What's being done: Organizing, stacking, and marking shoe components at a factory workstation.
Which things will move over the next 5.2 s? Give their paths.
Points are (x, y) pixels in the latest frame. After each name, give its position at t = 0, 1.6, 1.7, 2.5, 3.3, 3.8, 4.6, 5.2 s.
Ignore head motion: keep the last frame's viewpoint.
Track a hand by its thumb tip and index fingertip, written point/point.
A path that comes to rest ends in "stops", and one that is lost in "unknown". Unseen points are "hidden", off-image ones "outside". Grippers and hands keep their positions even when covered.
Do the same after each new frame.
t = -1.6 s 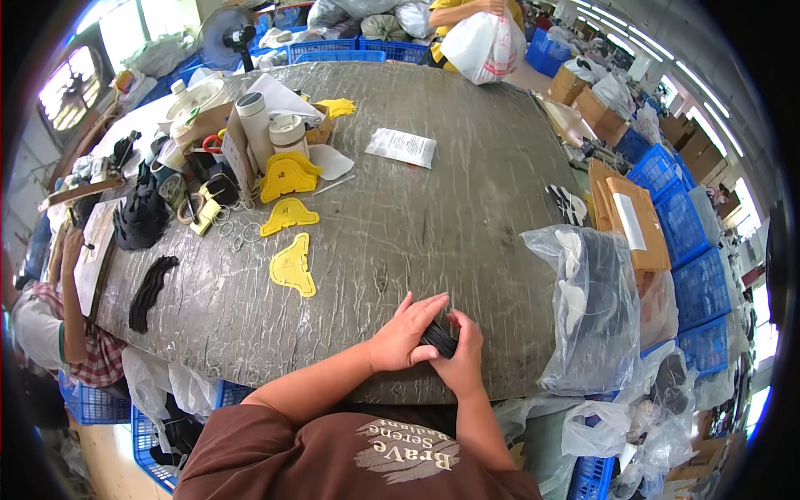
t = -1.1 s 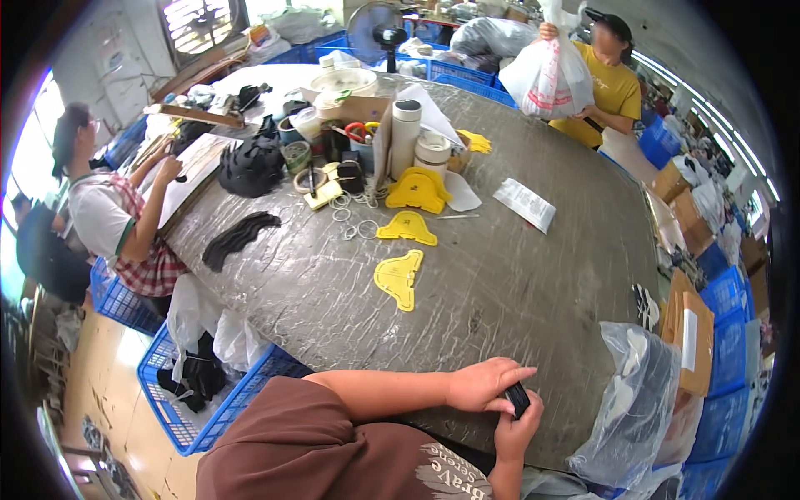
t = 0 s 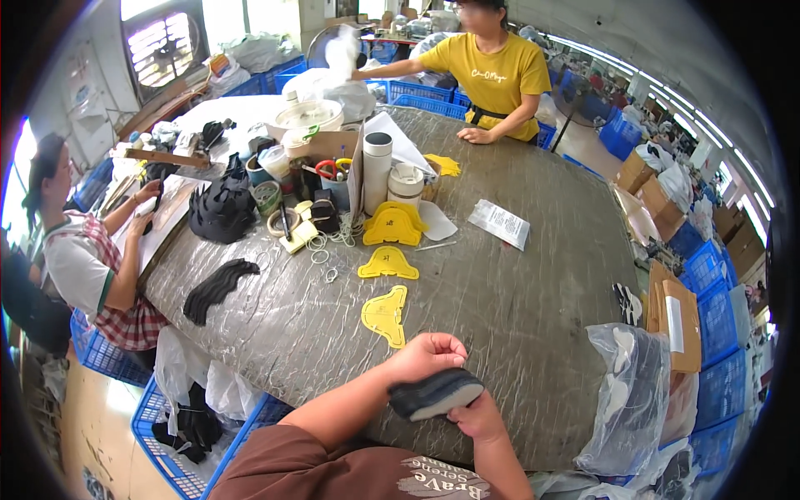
stack of black and grey shoe pieces: (435, 394) (453, 407) (467, 396) (482, 378) (429, 368) stops
black marker pen: (285, 222) (285, 222) (285, 222) (285, 222) (284, 218) (417, 402) (489, 404) (476, 411)
left hand: (460, 361)/(462, 358) (472, 370)/(465, 374) (467, 365)/(461, 370) (466, 392)/(474, 354) (274, 236)/(276, 234) (386, 404)/(394, 386) (431, 410)/(429, 399) (435, 424)/(426, 410)
right hand: (448, 414)/(447, 386) (456, 416)/(461, 392) (467, 409)/(475, 387) (477, 398)/(495, 373) (461, 379)/(462, 372) (422, 399)/(408, 392) (482, 399)/(467, 390) (477, 397)/(447, 410)

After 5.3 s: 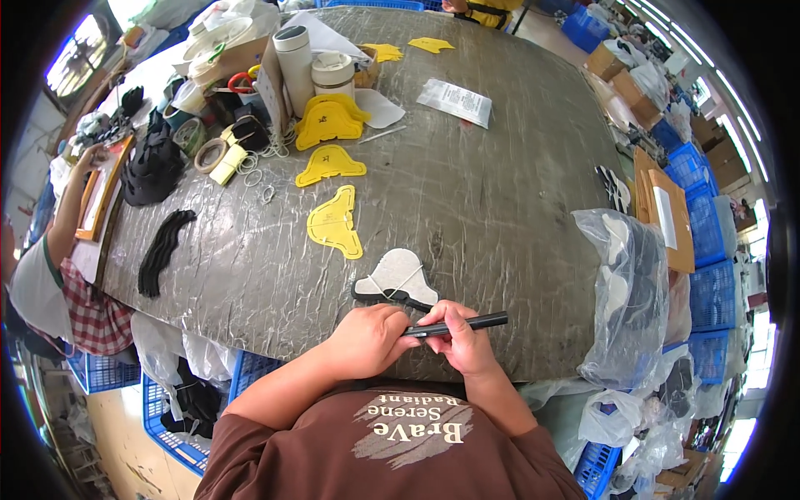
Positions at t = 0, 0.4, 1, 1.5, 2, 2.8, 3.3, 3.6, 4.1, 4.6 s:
stack of black and grey shoe pieces: (396, 278) (396, 278) (396, 278) (399, 281) (402, 279) (403, 280) (406, 280) (402, 279) (433, 275) (456, 278)
black marker pen: (458, 325) (458, 306) (466, 341) (433, 277) (416, 274) (424, 272) (436, 272) (430, 292) (436, 310) (513, 320)
black marker cap: hidden hidden hidden hidden hidden hidden hidden (370, 291) (369, 269) (428, 328)
left hand: (411, 347)/(395, 334) (411, 336)/(401, 324) (422, 362)/(411, 341) (391, 319)/(377, 308) (399, 329)/(388, 315) (400, 329)/(388, 314) (399, 329)/(388, 313) (375, 302)/(371, 300) (357, 259)/(381, 275) (430, 342)/(424, 325)
right hand: (451, 308)/(421, 328) (464, 297)/(440, 321) (462, 332)/(455, 340) (422, 276)/(424, 268) (410, 274)/(417, 271) (418, 273)/(423, 271) (426, 271)/(433, 268) (422, 299)/(431, 284) (420, 312)/(433, 301) (505, 299)/(522, 295)

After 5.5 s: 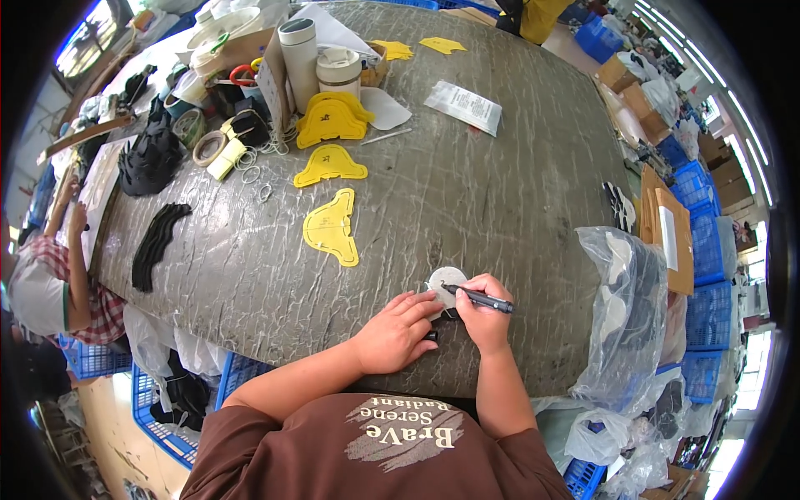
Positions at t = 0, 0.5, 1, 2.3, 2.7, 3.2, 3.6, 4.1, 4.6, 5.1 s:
stack of black and grey shoe pieces: (448, 289) (447, 290) (448, 290) (449, 295) (449, 295) (439, 296) (479, 267) (630, 204) stops
black marker pen: (479, 297) (484, 296) (492, 294) (465, 326) (449, 339) (407, 258) (373, 220) (381, 236) (400, 219) (217, 158)
black marker cap: (431, 335) (429, 335) (429, 334) (411, 325) hidden hidden hidden hidden hidden hidden
left hand: (431, 350)/(426, 329) (429, 349)/(424, 330) (429, 348)/(424, 329) (417, 341)/(413, 320) (407, 358)/(407, 339) (388, 292)/(394, 301) (366, 251)/(381, 262) (376, 268)/(386, 272) (387, 253)/(400, 258) (216, 174)/(233, 176)
right hand: (459, 290)/(467, 290) (464, 289)/(471, 291) (470, 285)/(478, 288) (462, 325)/(466, 322) (435, 342)/(441, 337) (448, 305)/(468, 288) (494, 266)/(505, 255) (631, 213)/(631, 219) (494, 196)/(499, 185) (461, 295)/(454, 266)

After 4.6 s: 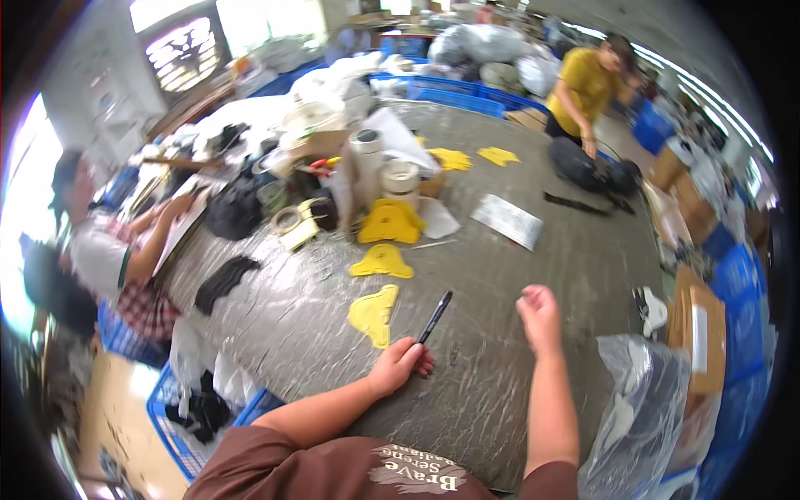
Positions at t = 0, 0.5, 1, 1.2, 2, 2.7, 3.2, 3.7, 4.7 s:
black marker pen: (434, 320) (288, 234) (299, 225) stops
pale yellow slotted template: (374, 314) (374, 314) (374, 314) (373, 315) (400, 357) (407, 366) (411, 364) (433, 360) (437, 374)
left hand: (416, 346)/(427, 353) (286, 247)/(301, 253) (357, 307)/(352, 295) (358, 317)/(343, 297) (370, 319)/(371, 312) (335, 289)/(331, 288) (337, 288)/(334, 286) (336, 289)/(332, 287) (413, 370)/(421, 361)
right hand: (521, 307)/(528, 296) (446, 385)/(441, 361) (457, 473)/(466, 450) outside/(493, 484) (426, 381)/(430, 365) (433, 397)/(437, 388) (440, 391)/(443, 386) (459, 387)/(467, 377) (444, 381)/(448, 381)

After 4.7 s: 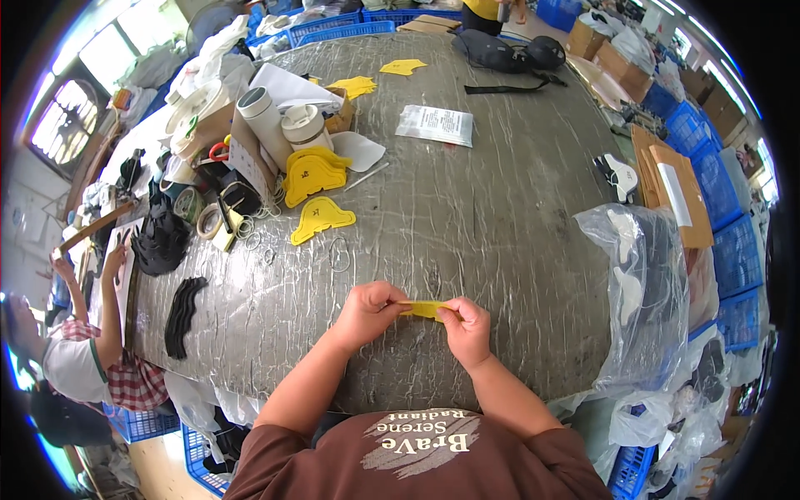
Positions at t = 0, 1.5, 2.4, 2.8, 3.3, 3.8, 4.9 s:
pale yellow slotted template: (425, 309) (418, 316) (448, 278) (420, 284) (422, 277) hidden hidden
stack of yellow templates: (314, 174) (314, 174) (324, 178) (424, 295) (426, 291) (428, 291) (434, 297)
left hand: (398, 313)/(402, 301) (360, 284)/(357, 283) (316, 198)/(304, 188) (408, 303)/(404, 288) (411, 303)/(407, 286) (346, 259)/(342, 227) (420, 307)/(421, 273)
right hand: (434, 312)/(439, 311) (441, 319)/(444, 320) (462, 295)/(462, 289) (429, 310)/(440, 287) (429, 310)/(441, 285) (438, 303)/(446, 297) (436, 307)/(444, 294)

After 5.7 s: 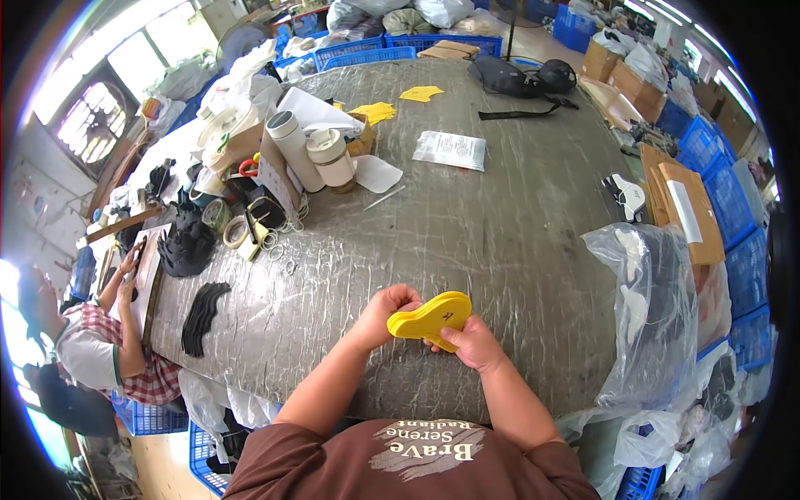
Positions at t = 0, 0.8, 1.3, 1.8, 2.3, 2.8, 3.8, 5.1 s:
stack of yellow templates: (430, 317) (420, 333) (432, 307) (415, 306) (336, 217) stops
left hand: (414, 304)/(412, 306) (403, 287)/(400, 289) (402, 304)/(398, 304) (396, 312)/(395, 299) (361, 291)/(359, 286) (330, 289)/(329, 286) (305, 336)/(307, 330) (318, 313)/(321, 311)
right hand: (440, 328)/(431, 317) (440, 337)/(430, 323) (437, 316)/(436, 305) (428, 321)/(430, 298) (437, 312)/(436, 302) (449, 307)/(447, 306) (517, 361)/(524, 354) (552, 432)/(562, 430)

